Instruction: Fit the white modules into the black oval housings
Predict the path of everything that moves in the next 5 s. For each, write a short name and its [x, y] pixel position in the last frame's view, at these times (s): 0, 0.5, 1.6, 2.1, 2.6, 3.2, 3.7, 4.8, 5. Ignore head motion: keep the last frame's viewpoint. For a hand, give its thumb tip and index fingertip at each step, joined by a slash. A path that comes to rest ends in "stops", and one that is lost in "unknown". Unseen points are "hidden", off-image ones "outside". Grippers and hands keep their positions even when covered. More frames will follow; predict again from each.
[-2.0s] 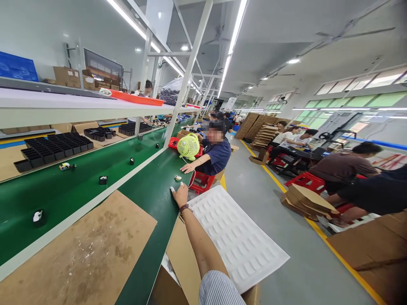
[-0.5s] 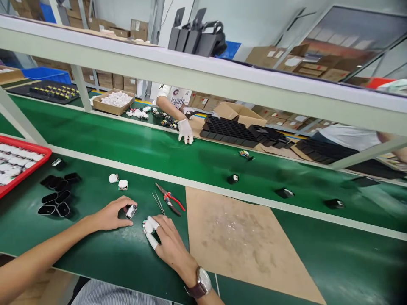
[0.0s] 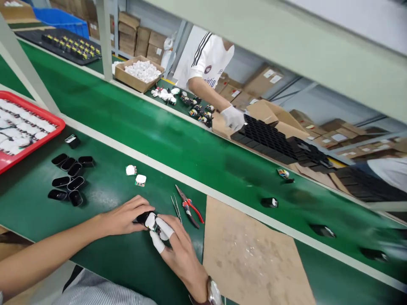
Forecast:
black oval housing with white module inside: [144, 218] [144, 214] [140, 212] [146, 210] [162, 221] [152, 134] [189, 154] stops
white module: [151, 221] [152, 217] [151, 220] [160, 226] [170, 233] [168, 234] [166, 224] [157, 228] [158, 224]
black oval housing: [76, 198] [76, 198] [76, 198] [76, 198] [76, 198] hidden hidden [141, 211] [141, 211]
left hand: [148, 227]/[157, 211] [149, 224]/[158, 209] [142, 220]/[151, 210] [142, 220]/[147, 223] [147, 215]/[144, 213] [148, 136]/[144, 134] [83, 200]/[83, 190] [148, 227]/[156, 200] [145, 228]/[156, 199]
right hand: [158, 232]/[155, 217] [160, 230]/[157, 216] [153, 225]/[147, 217] [154, 226]/[148, 212] [167, 227]/[165, 212] [172, 238]/[166, 224] [169, 231]/[164, 221] [154, 238]/[160, 219] [164, 234]/[158, 220]

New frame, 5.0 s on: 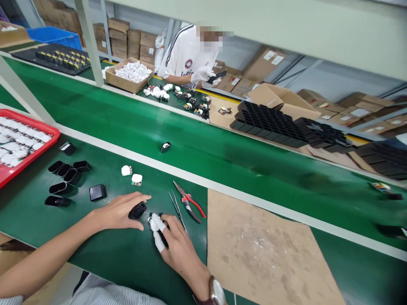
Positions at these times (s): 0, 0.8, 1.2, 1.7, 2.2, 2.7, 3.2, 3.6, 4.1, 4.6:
white module: [154, 222] [156, 222] [149, 219] [146, 218] [144, 216] [143, 219] [150, 217] stops
metal tweezers: [177, 211] [177, 211] [177, 211] [177, 211] [177, 211] [177, 211] [169, 210] [163, 219] [158, 217] [160, 218]
left hand: [142, 227]/[152, 197] [140, 220]/[149, 198] [142, 222]/[150, 199] [142, 221]/[152, 201] [140, 225]/[151, 200] [140, 223]/[144, 215] [144, 221]/[147, 213] [143, 222]/[147, 207] stops
right hand: [162, 232]/[155, 218] [161, 228]/[159, 213] [154, 229]/[154, 212] [151, 227]/[151, 207] [146, 227]/[143, 215] [150, 228]/[145, 216] [177, 220]/[169, 209] [176, 231]/[167, 236] [170, 229]/[161, 231] [174, 228]/[166, 227]

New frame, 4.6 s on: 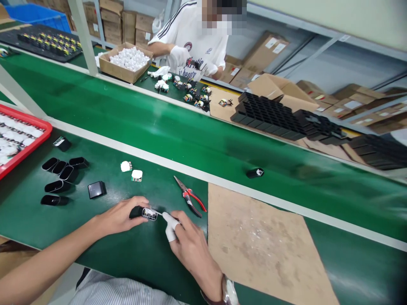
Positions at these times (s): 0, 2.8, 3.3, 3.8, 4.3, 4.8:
black oval housing: [142, 213] hidden hidden [192, 147] stops
black oval housing: [97, 190] [97, 190] [97, 190] [97, 190] [104, 192] [131, 189]
white module: [137, 175] [137, 175] [137, 175] [137, 175] [143, 185] [152, 197]
metal tweezers: [162, 214] hidden hidden hidden hidden [172, 204]

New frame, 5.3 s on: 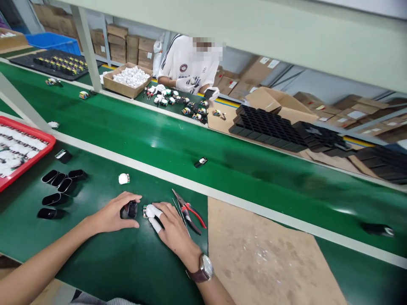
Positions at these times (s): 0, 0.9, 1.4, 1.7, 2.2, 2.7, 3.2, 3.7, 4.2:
black oval housing: [129, 210] [123, 218] [124, 219] [121, 223] [129, 212] [143, 221] [131, 142] [139, 155] [139, 155]
white module: [148, 211] [138, 220] [138, 219] [136, 219] [140, 218] [144, 217] hidden hidden hidden
white module: [124, 178] [124, 178] [124, 178] [124, 178] [124, 178] [124, 178] [124, 178] [124, 178] [128, 188]
white module: [53, 125] [53, 125] [53, 125] [53, 125] [53, 125] [53, 125] [93, 158] [108, 170] [105, 180]
left hand: [137, 223]/[142, 199] [133, 221]/[139, 198] [133, 224]/[141, 201] [134, 229]/[142, 200] [132, 222]/[137, 223] [139, 217]/[137, 219] [134, 142]/[131, 139] [111, 171]/[115, 163] [86, 178]/[81, 174]
right hand: [152, 221]/[148, 206] [146, 227]/[137, 214] [142, 227]/[134, 216] [143, 231]/[138, 216] [144, 226]/[138, 212] [156, 219]/[154, 206] [155, 221]/[151, 210] [151, 215]/[145, 204] [126, 196]/[126, 190]

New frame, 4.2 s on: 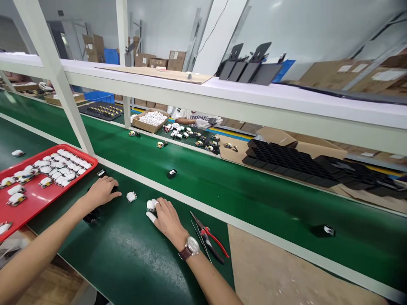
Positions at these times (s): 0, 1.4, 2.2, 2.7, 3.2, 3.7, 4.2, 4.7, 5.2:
white module: [151, 205] [169, 230] [164, 234] [161, 234] [162, 234] [164, 233] stops
black oval housing: hidden [149, 218] [155, 229] [154, 230] [155, 232] [161, 234] [159, 230] [164, 228] [165, 230]
metal tweezers: [202, 241] [202, 241] [202, 241] [202, 241] [202, 241] [202, 241] [202, 241] [202, 241] [197, 231]
left hand: [120, 191]/[116, 188] [146, 224]/[162, 209] [160, 240]/[165, 222] [160, 239]/[166, 224] [162, 243]/[166, 228] [163, 242]/[169, 229] [160, 235]/[166, 226] [160, 236]/[164, 236] [161, 236]/[166, 237]
right hand: [151, 211]/[150, 206] [176, 237]/[169, 221] [169, 242]/[167, 225] [170, 240]/[162, 223] [170, 240]/[163, 226] [164, 242]/[163, 244] [176, 243]/[171, 229] [177, 243]/[170, 230] [198, 249]/[194, 231]

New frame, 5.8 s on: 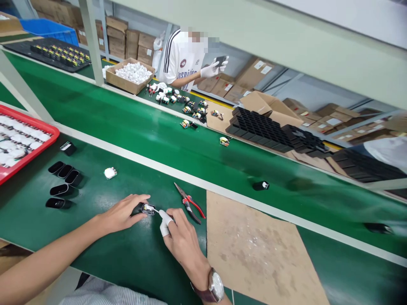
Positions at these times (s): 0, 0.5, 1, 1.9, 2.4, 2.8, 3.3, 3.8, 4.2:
black oval housing: [142, 208] [142, 209] [143, 209] [144, 210] [149, 207] [153, 206] [151, 207] [136, 137] [143, 142]
metal tweezers: [161, 213] [160, 211] [159, 210] [170, 209] [190, 216] [190, 216] [190, 216] [182, 196] [186, 207]
left hand: [144, 214]/[150, 197] [144, 214]/[150, 198] [144, 214]/[151, 197] [144, 215]/[149, 207] [147, 204]/[150, 201] [149, 203]/[150, 203] [149, 208]/[146, 200] [143, 142]/[142, 137] [89, 161]/[84, 150]
right hand: [170, 221]/[162, 221] [170, 220]/[162, 222] [168, 219]/[160, 222] [175, 216]/[170, 207] [150, 220]/[156, 196] [150, 215]/[155, 194] [163, 218]/[164, 200] [190, 211]/[181, 204] [151, 203]/[146, 193]

